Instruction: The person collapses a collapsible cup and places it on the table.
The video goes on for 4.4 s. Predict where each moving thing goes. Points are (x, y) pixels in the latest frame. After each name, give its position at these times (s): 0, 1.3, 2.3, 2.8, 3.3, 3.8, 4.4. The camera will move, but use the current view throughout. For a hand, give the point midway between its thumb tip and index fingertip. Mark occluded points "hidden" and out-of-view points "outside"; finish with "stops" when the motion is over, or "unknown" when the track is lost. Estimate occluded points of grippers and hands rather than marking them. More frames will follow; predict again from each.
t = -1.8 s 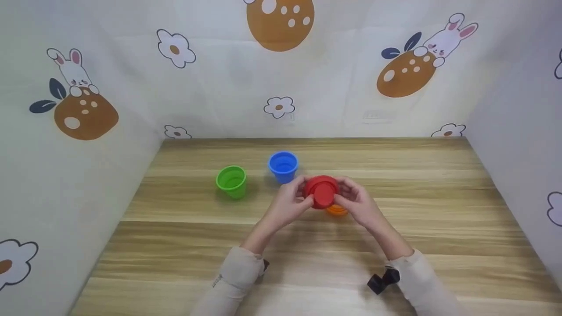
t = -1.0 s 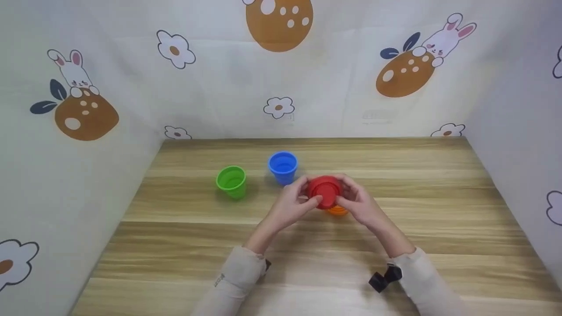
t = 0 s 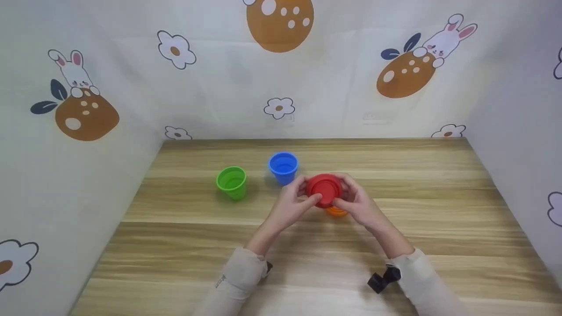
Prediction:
left hand: (317, 191) (319, 188) (314, 187) (312, 186) (312, 188) (310, 186) (306, 183)

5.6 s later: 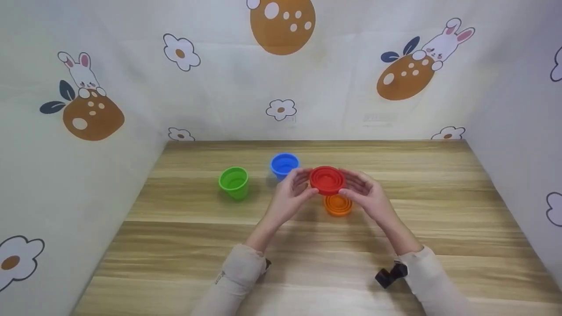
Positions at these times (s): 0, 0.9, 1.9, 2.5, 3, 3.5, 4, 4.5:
left hand: (312, 181) (312, 178) (314, 176) (316, 174) stops

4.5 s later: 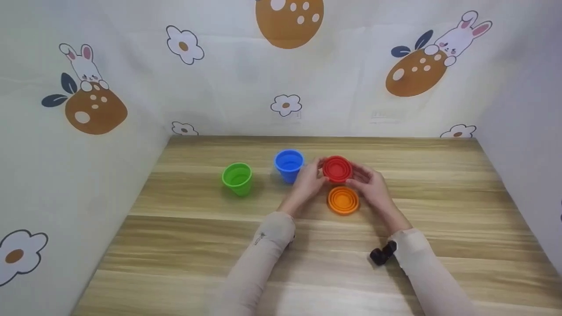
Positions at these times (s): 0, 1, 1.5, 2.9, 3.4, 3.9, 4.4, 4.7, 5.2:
left hand: (324, 170) (325, 174) (324, 178) (323, 178) (324, 173) (322, 163) (314, 156) (302, 149) (285, 147)
right hand: (345, 174) (345, 177) (344, 178) (345, 178) (346, 176) (344, 169) (334, 166) (329, 167) (319, 168)

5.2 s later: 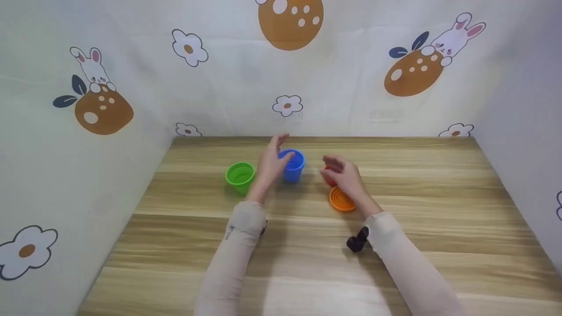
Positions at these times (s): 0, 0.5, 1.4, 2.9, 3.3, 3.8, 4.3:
blue collapsible cup: (292, 166) (292, 166) (290, 165) (296, 167) (300, 170) (305, 178) (311, 183)
left hand: (287, 146) (281, 151) (282, 161) (288, 164) (291, 166) (297, 171) (302, 175)
right hand: (320, 166) (312, 167) (301, 172) (307, 170) (308, 170) (310, 176) (315, 181)

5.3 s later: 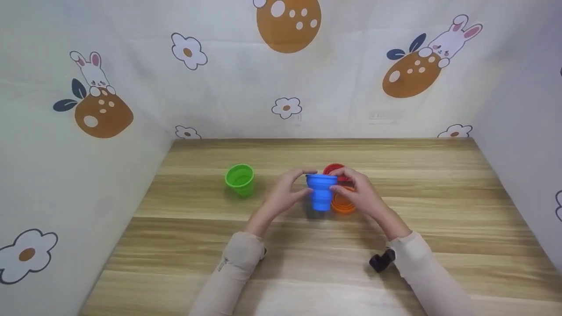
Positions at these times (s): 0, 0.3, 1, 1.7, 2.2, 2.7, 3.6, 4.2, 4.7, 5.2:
blue collapsible cup: (321, 190) (322, 193) (322, 201) (325, 202) (326, 196) (323, 189) (326, 192) (326, 187) stops
right hand: (327, 185) (329, 186) (327, 193) (329, 193) (328, 189) (331, 186) (330, 185) (334, 183) (337, 181) (338, 180)

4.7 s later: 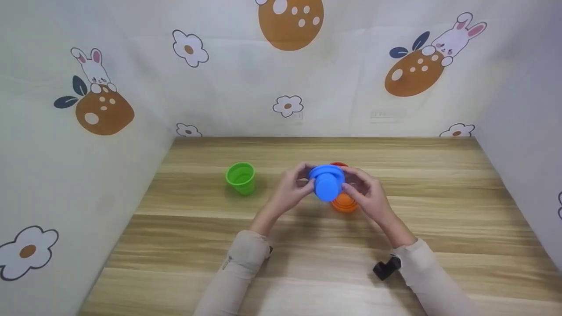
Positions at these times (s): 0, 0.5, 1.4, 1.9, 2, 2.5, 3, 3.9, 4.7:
blue collapsible cup: (327, 182) (329, 182) (332, 188) (329, 182) (329, 180) (330, 180) (332, 183) (331, 192) (327, 183)
left hand: (314, 178) (317, 178) (325, 179) (319, 174) (318, 172) (318, 173) (319, 176) (325, 182) (318, 174)

